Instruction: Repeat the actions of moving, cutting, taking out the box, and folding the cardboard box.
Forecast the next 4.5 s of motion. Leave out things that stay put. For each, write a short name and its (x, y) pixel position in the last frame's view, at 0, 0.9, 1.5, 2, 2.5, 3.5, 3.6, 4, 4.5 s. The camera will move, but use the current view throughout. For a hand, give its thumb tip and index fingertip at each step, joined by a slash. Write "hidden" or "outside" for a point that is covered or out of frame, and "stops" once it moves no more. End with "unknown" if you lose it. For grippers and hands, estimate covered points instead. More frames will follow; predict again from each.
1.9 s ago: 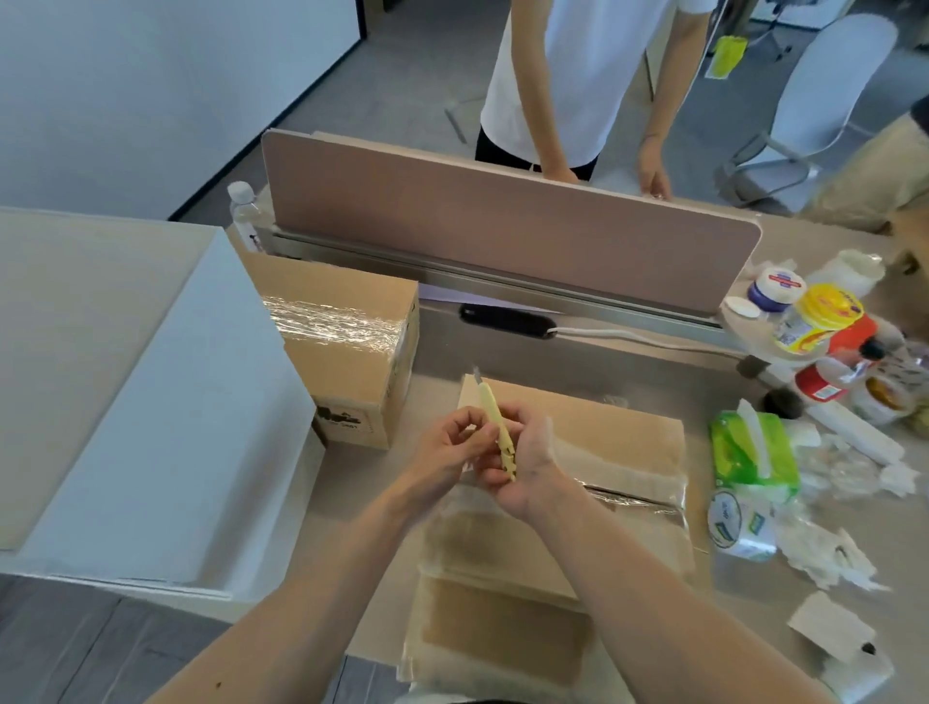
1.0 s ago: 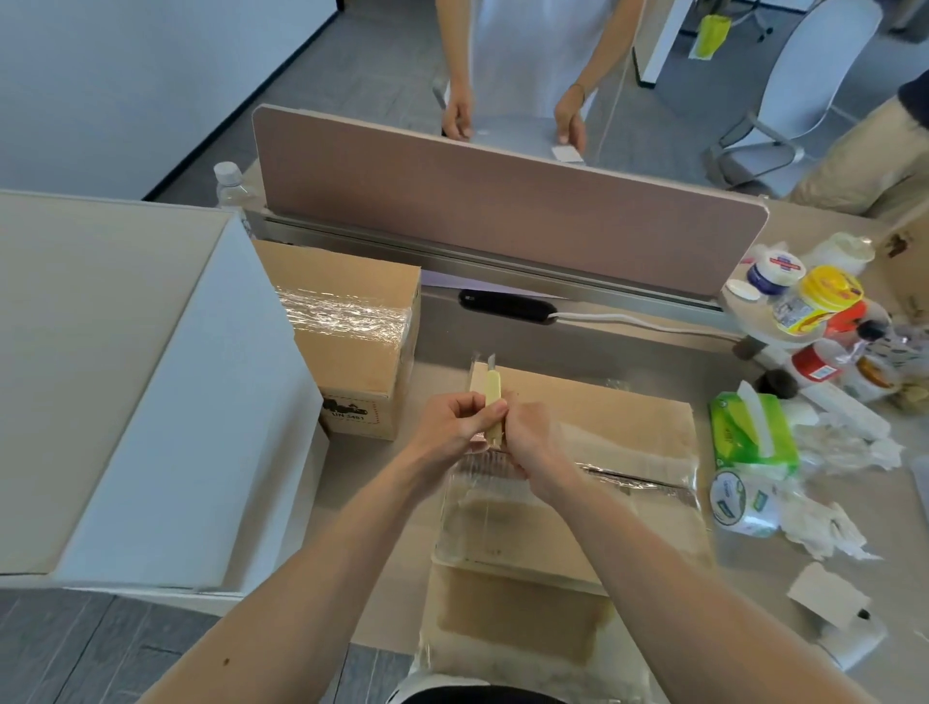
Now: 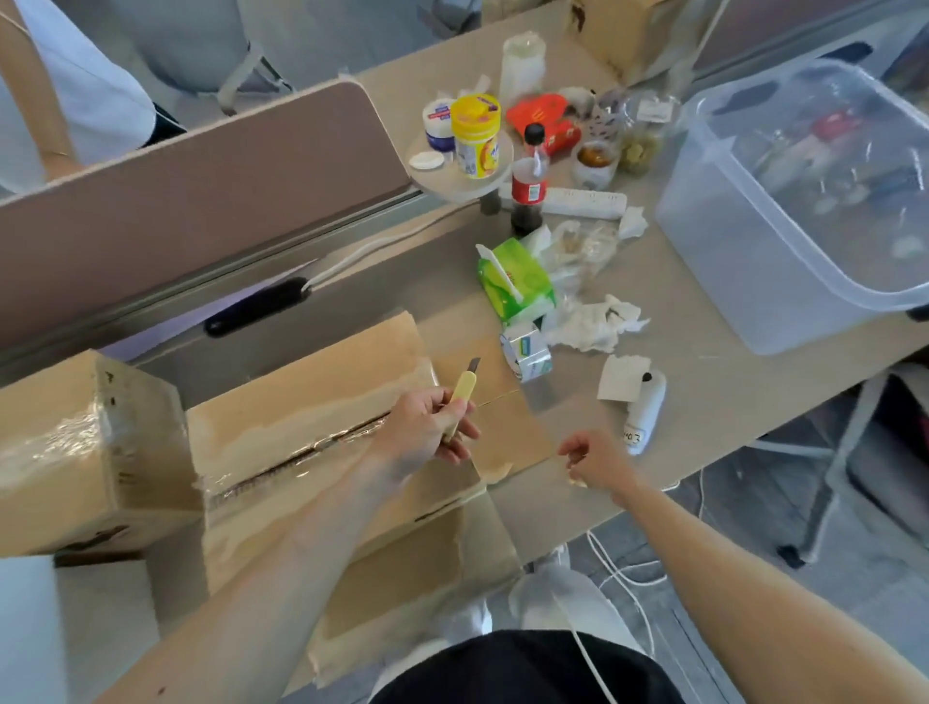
yellow utility knife: (460, 396) (178, 460) (170, 519) (169, 529) (169, 547) (222, 650) (230, 665) (253, 664) (246, 663)
left hand: (461, 403)/(470, 417) (183, 461)/(208, 473) (170, 506)/(197, 532) (181, 518)/(155, 557) (181, 539)/(154, 581) (238, 634)/(222, 663) (244, 655)/(219, 682) (266, 659)/(253, 666) (206, 480)/(191, 466)
right hand: (580, 476)/(559, 461) (284, 449)/(276, 412) (221, 523)/(226, 451) (227, 510)/(230, 448) (221, 514)/(231, 448) (236, 507)/(236, 449) (239, 507)/(237, 450) (237, 507)/(236, 450) (294, 464)/(301, 450)

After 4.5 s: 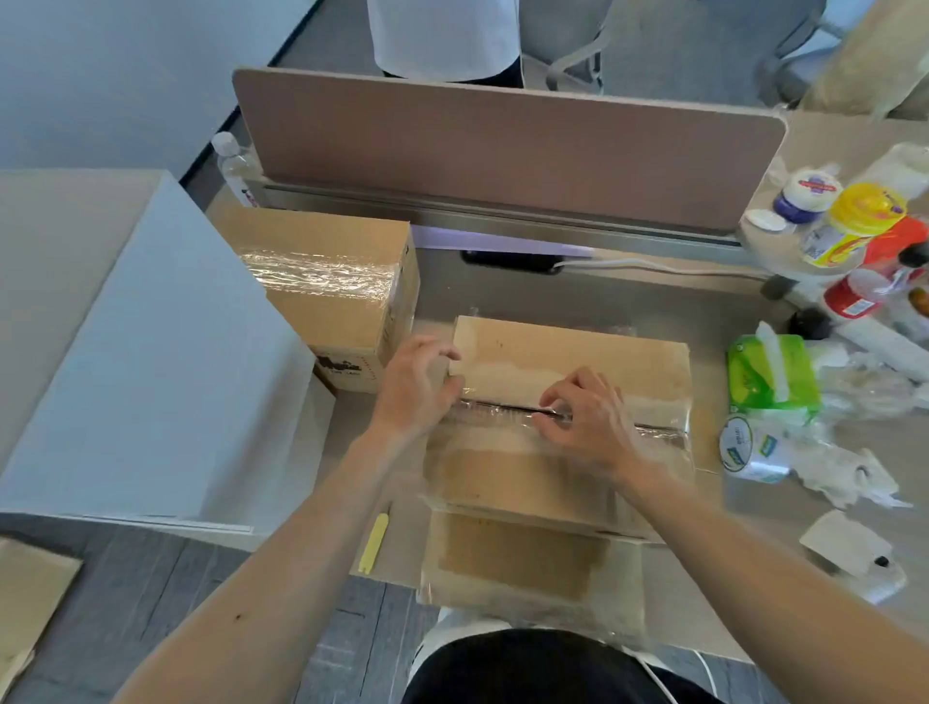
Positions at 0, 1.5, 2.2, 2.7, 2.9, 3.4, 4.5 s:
worn PICO cardboard box: (556, 447) (540, 462) (552, 437) (547, 426) (542, 434) (563, 429) (561, 415)
left hand: (462, 379)/(456, 360) (529, 374)/(571, 312) (539, 294)/(543, 304) (532, 277)/(531, 241) (552, 336)/(536, 281) (539, 397)/(556, 346) (514, 246)/(476, 243)
right hand: (536, 414)/(542, 405) (597, 507)/(626, 453) (591, 501)/(631, 449) (562, 439)/(597, 379) (557, 439)/(577, 380) (612, 417)/(623, 368) (757, 509)/(743, 505)

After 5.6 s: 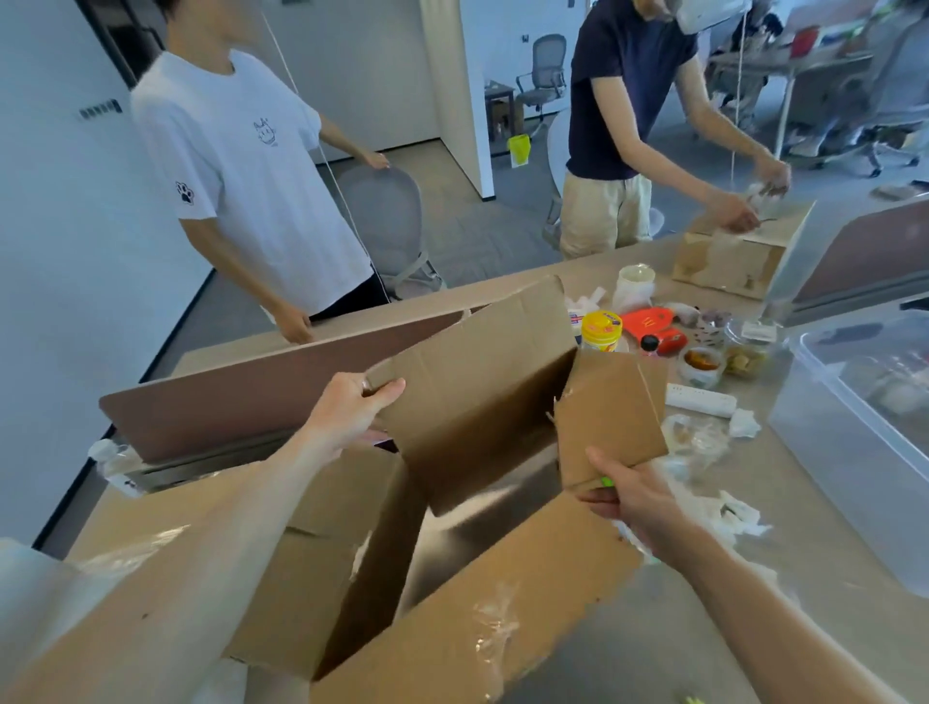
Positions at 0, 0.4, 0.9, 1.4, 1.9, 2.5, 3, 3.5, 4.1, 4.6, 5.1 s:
worn PICO cardboard box: (457, 515) (501, 510) (483, 477) (461, 395) (372, 332) outside outside (328, 607) (479, 639) (488, 626) (491, 624)
left hand: (405, 385)/(393, 402) (472, 407)/(485, 387) (448, 343)/(484, 368) (416, 303)/(416, 292) (157, 250)/(181, 229) unknown
right hand: (582, 450)/(591, 448) (540, 404)/(533, 406) (464, 402)/(487, 339) (536, 361)/(566, 349) (526, 302)/(509, 318) (26, 115)/(125, 172) outside (482, 457)/(500, 465) (568, 566)/(576, 576) (523, 522)/(531, 483) (490, 515)/(504, 474)

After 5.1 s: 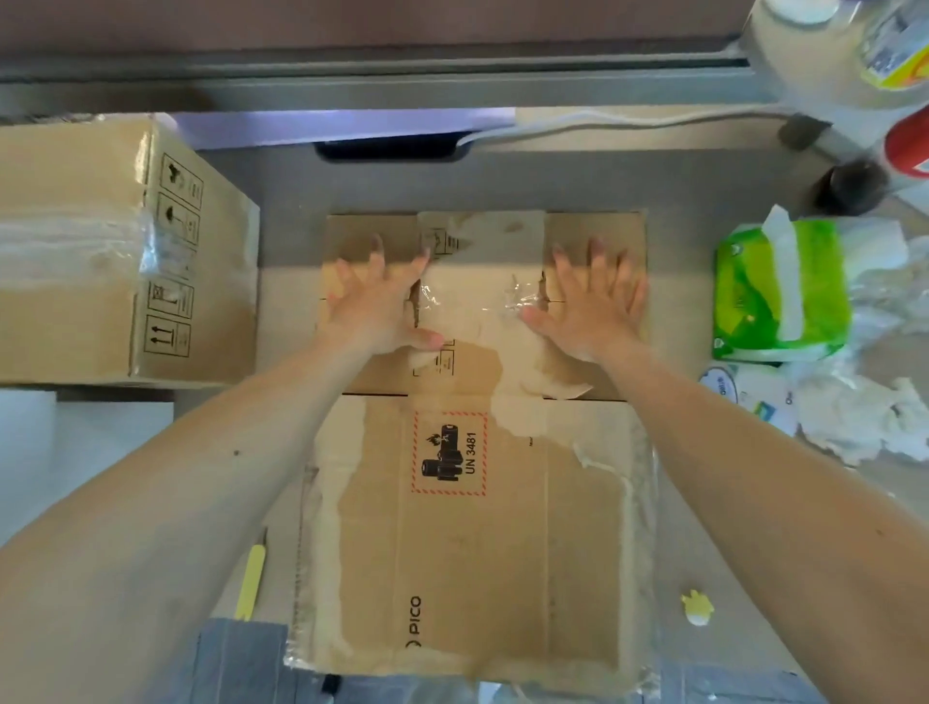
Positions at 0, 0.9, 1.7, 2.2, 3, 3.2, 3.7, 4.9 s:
worn PICO cardboard box: (482, 443) (481, 422) (484, 433) (475, 433) (430, 479) outside hidden hidden
left hand: (444, 346)/(427, 247) (441, 463)/(412, 374) (418, 561)/(386, 491) (363, 386)/(301, 375) outside unknown
right hand: (521, 310)/(561, 249) (517, 453)/(563, 378) (529, 604)/(560, 523) (589, 405)/(658, 393) (866, 392)/(805, 400) unknown

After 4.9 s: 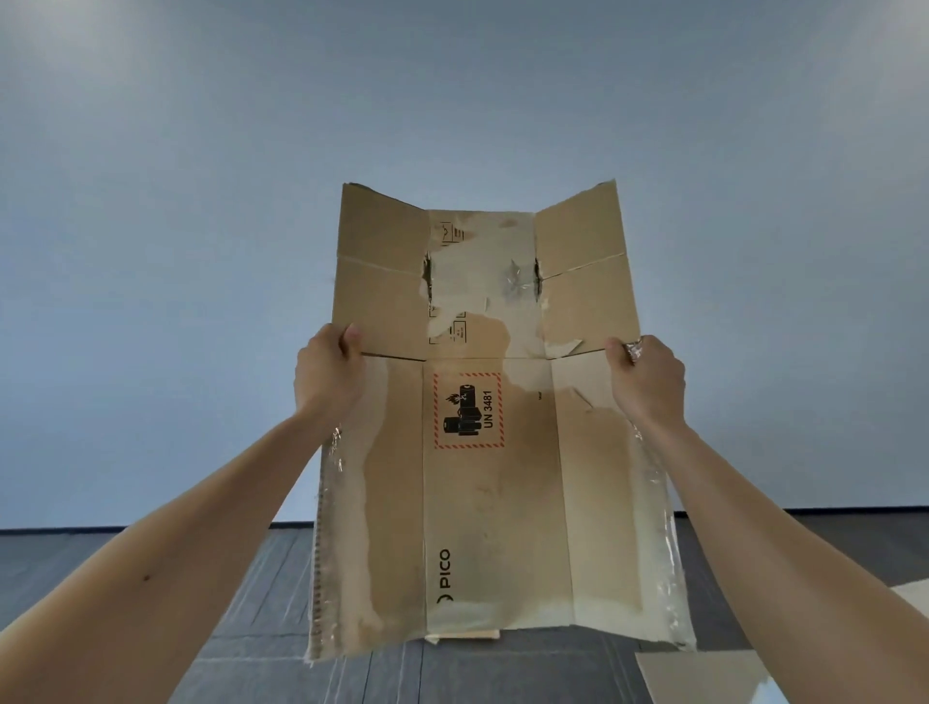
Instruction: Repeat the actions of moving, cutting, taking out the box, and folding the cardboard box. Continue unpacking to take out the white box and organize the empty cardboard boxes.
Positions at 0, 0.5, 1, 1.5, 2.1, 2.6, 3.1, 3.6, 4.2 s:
worn PICO cardboard box: (493, 421) (462, 430) (469, 511) (462, 563) (454, 574) (448, 568) (448, 568) hidden hidden
left hand: (348, 326)/(346, 358) (374, 376)/(373, 394) (408, 455)/(409, 468) (417, 514)/(419, 522) (413, 541)/(415, 544) (425, 506)/(427, 506) (501, 419)/(502, 423) (667, 349)/(639, 353) outside
right hand: (616, 336)/(628, 366) (534, 388)/(537, 396) (519, 475)/(519, 472) (508, 533)/(508, 533) (491, 551)/(486, 551) (489, 508)/(484, 509) (536, 434)/(540, 446) (676, 371)/(672, 385) outside

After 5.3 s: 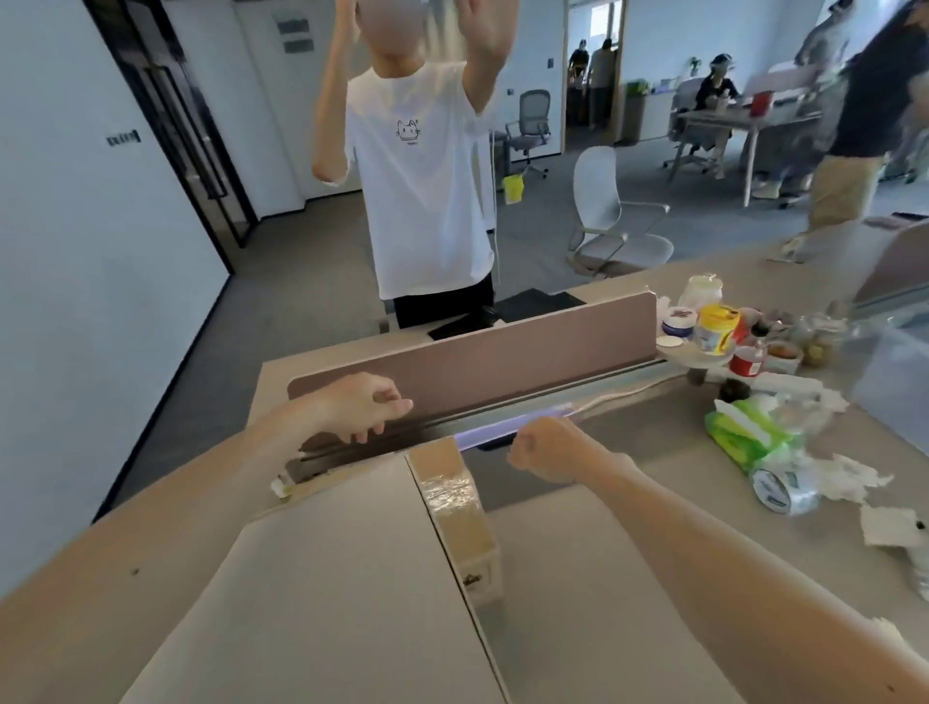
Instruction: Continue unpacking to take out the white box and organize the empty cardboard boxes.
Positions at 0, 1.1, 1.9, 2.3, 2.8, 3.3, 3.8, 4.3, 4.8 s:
yellow utility knife: outside outside outside outside outside outside outside (582, 686) (669, 528)
tape-sealed brown cardboard box: (443, 508) (384, 551) (497, 513) (596, 490) (656, 520) (699, 547) (710, 546) stops
left hand: (411, 402)/(398, 412) (328, 542)/(310, 516) (461, 503)/(447, 470) (592, 481)/(559, 438) (677, 533)/(618, 482) (681, 580)/(619, 522) outside (586, 668)/(582, 679) (671, 519)/(675, 521)
right hand: (513, 452)/(523, 462) (457, 503)/(446, 465) (570, 469)/(553, 441) (681, 450)/(660, 430) (756, 478)/(724, 452) (784, 512)/(761, 492) (671, 557)/(652, 518) (673, 559)/(653, 529) (678, 512)/(666, 536)

